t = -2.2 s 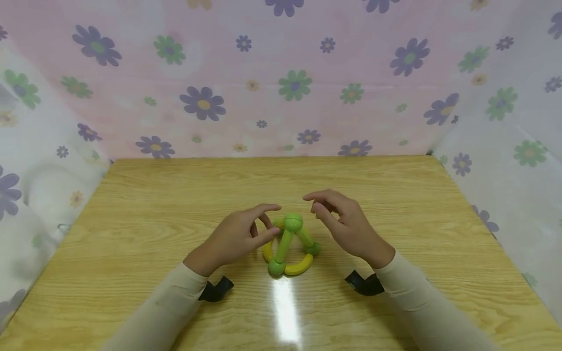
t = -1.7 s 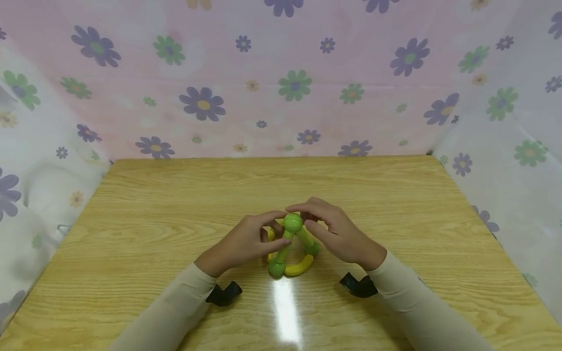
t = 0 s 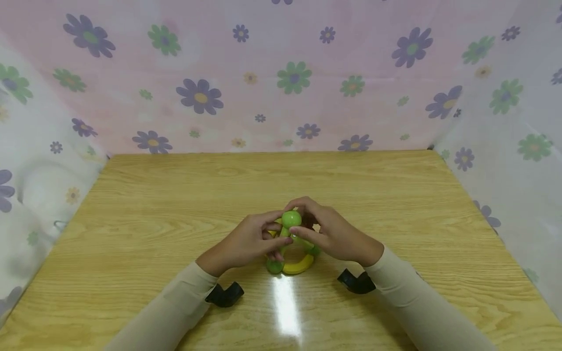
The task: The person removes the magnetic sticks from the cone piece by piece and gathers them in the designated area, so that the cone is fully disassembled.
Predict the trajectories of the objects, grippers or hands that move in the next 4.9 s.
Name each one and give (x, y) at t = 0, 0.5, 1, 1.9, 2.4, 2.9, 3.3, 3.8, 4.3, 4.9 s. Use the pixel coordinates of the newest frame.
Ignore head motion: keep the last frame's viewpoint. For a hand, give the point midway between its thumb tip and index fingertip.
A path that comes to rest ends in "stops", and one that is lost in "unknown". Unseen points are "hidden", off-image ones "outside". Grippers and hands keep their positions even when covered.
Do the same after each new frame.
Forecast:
green magnetic ball: (292, 219) (292, 219) (291, 219) (294, 216) (300, 206) (324, 201) stops
green magnetic ball: (275, 265) (275, 265) (275, 265) (275, 265) (275, 265) (275, 265) (275, 265) (275, 265) (276, 256) (270, 242)
light green straight magnetic stick: (284, 237) (284, 237) (284, 235) (284, 236) (285, 233) (285, 232) (285, 232) (283, 232) (281, 231) (258, 229)
light green straight magnetic stick: (305, 243) (305, 243) (305, 243) (305, 243) (305, 243) (305, 243) (305, 243) (305, 243) (314, 232) (337, 242)
yellow straight magnetic stick: (291, 219) (291, 219) (291, 219) (291, 219) (291, 219) (291, 219) (291, 219) (291, 219) (291, 219) (292, 206)
yellow curved magnetic stick: (299, 266) (299, 266) (299, 266) (299, 266) (299, 266) (299, 266) (299, 266) (299, 266) (297, 263) (291, 252)
yellow curved magnetic stick: (272, 234) (272, 234) (272, 234) (272, 234) (272, 234) (272, 234) (272, 234) (272, 234) (274, 228) (275, 220)
left hand: (299, 229) (301, 230) (302, 226) (301, 227) (301, 226) (303, 226) (303, 225) (302, 227) (298, 222) (276, 229)
right hand: (293, 223) (292, 224) (292, 223) (293, 219) (302, 206) (325, 202) (325, 203) (317, 223) (316, 240) (338, 248)

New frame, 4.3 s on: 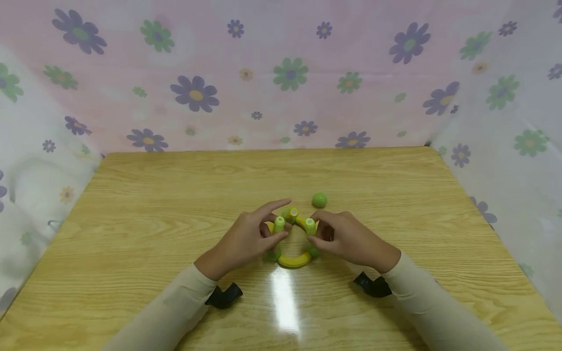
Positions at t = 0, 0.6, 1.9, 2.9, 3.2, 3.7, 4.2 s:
green magnetic ball: (273, 254) (267, 241) (268, 247) stops
green magnetic ball: (313, 252) (307, 240) (310, 247) stops
light green straight magnetic stick: (278, 229) (255, 228) (243, 245) (246, 254) stops
light green straight magnetic stick: (311, 230) (334, 240) (331, 250) (338, 254) stops
yellow straight magnetic stick: (293, 214) (288, 205) (289, 207) (288, 205) (291, 202) (292, 201) (296, 197)
yellow curved magnetic stick: (294, 261) (288, 251) (290, 258) stops
left hand: (295, 220) (273, 228) (253, 247) (289, 212) (292, 214) (294, 217) (296, 220)
right hand: (314, 238) (336, 245) (333, 255) (289, 209) (291, 207) (294, 203) (300, 201)

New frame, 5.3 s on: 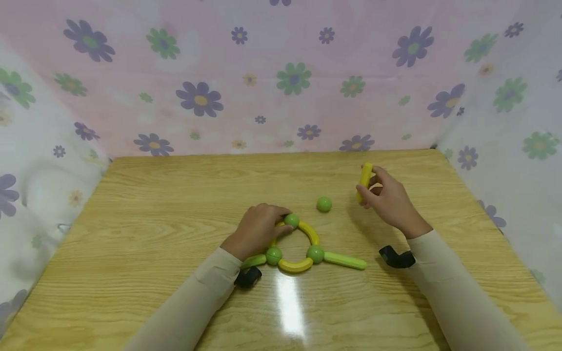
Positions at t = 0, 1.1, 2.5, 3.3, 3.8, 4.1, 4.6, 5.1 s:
light green straight magnetic stick: (345, 260) (345, 260) (345, 260) (339, 261) (340, 259) (343, 257) (358, 203) (374, 202)
yellow straight magnetic stick: (364, 182) (363, 203) stops
left hand: (299, 224) (299, 223) (313, 234) (327, 259) stops
right hand: (364, 176) (364, 197) (340, 239) (337, 269) (338, 266) (341, 263) (356, 198) (372, 190)

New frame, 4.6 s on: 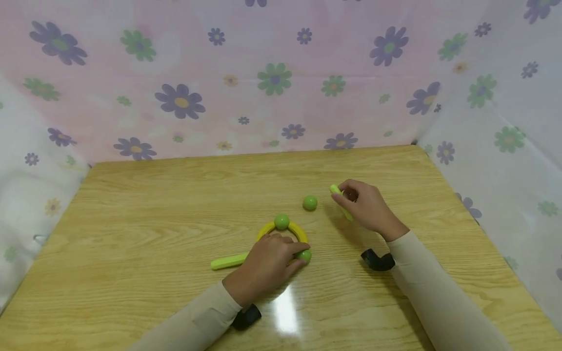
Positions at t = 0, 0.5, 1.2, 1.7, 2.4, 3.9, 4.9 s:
green magnetic ball: (304, 255) (304, 256) (304, 256) (304, 255) (301, 256) (230, 269) (226, 266)
green magnetic ball: (281, 221) (281, 221) (281, 221) (281, 221) (280, 224) (271, 265) (262, 278)
light green straight magnetic stick: (230, 261) (230, 261) (230, 261) (230, 261) (230, 261) (254, 209) (261, 221)
light green straight magnetic stick: (341, 201) (357, 199) (355, 198) (355, 200) (348, 200) stops
yellow curved magnetic stick: hidden hidden hidden hidden (286, 265) hidden (244, 236)
yellow curved magnetic stick: (264, 229) (264, 229) (264, 229) (264, 229) (264, 229) (267, 240) (271, 255)
yellow curved magnetic stick: (298, 230) (298, 230) (298, 230) (298, 230) (296, 230) (250, 280) (238, 282)
left hand: (314, 255) (314, 256) (314, 255) (313, 256) (293, 268) (255, 236) (264, 237)
right hand: (339, 196) (356, 187) (354, 187) (353, 185) (287, 228) (277, 269) (276, 220)

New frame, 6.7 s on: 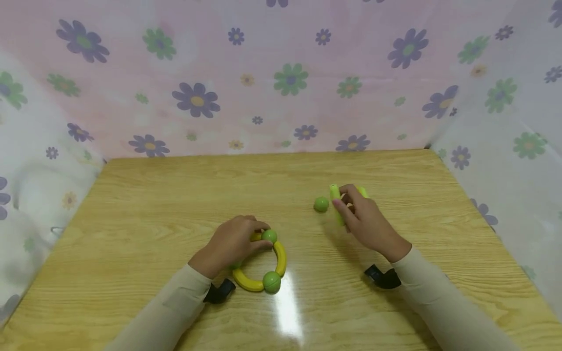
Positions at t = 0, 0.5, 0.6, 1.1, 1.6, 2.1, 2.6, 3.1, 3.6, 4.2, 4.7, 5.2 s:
green magnetic ball: (270, 237) (270, 235) (270, 235) (270, 236) (270, 236) (270, 236) (269, 236) (269, 237) (277, 239) (282, 242) stops
green magnetic ball: (235, 265) (236, 265) (237, 265) (237, 264) (236, 265) (237, 265) (236, 264) (234, 261) (243, 258) (247, 258) stops
light green straight magnetic stick: (338, 203) (374, 179) (379, 179) (378, 198) (375, 200) stops
yellow curved magnetic stick: (281, 257) (281, 257) (281, 257) (281, 257) (281, 257) (281, 257) (281, 257) (281, 257) (286, 262) (290, 268) stops
left hand: (276, 240) (276, 241) (276, 241) (277, 240) (276, 240) (276, 240) (274, 238) (261, 242) (267, 240) (274, 241) stops
right hand: (337, 200) (377, 178) (382, 178) (382, 193) (379, 196) (378, 196) (375, 183) (320, 210) (286, 231) (282, 244) stops

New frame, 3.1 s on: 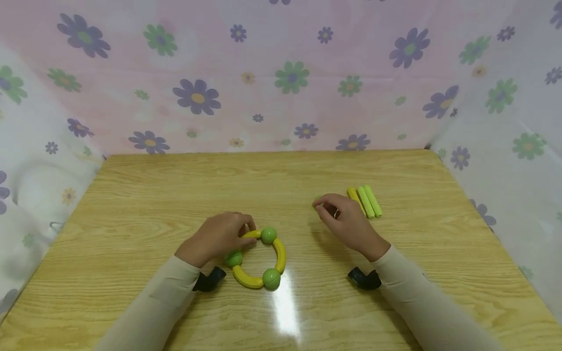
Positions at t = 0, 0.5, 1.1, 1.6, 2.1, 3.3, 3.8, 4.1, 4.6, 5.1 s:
green magnetic ball: (269, 235) (277, 237) (282, 240) (284, 240) (284, 240) (305, 260) (298, 281) (302, 284) stops
green magnetic ball: (234, 258) (242, 256) (247, 256) (248, 255) (248, 256) (254, 234) (257, 230) (262, 229) (269, 227) (271, 228)
green magnetic ball: (271, 279) (272, 281) (272, 284) (274, 285) (275, 284) (264, 277) (255, 274) (256, 271) (262, 268) (262, 269)
yellow curved magnetic stick: (251, 235) (258, 234) (264, 235) (265, 235) (266, 236) (276, 229) (279, 226) (284, 226) (289, 224) (291, 225)
yellow curved magnetic stick: (281, 255) (285, 260) (289, 266) (291, 266) (291, 266) (288, 283) (274, 293) (275, 291) stops
yellow curved magnetic stick: (246, 279) (248, 277) (249, 277) (250, 277) (250, 277) (249, 263) (247, 260) (249, 258) (256, 256) (255, 256)
left hand: (260, 240) (267, 238) (273, 240) (275, 240) (274, 239) (266, 239) (269, 234) (274, 232) (281, 230) (282, 233)
right hand: (320, 208) (286, 229) (282, 242) (284, 243) (285, 242) (308, 266) (304, 287) (303, 265) (294, 228) (298, 228)

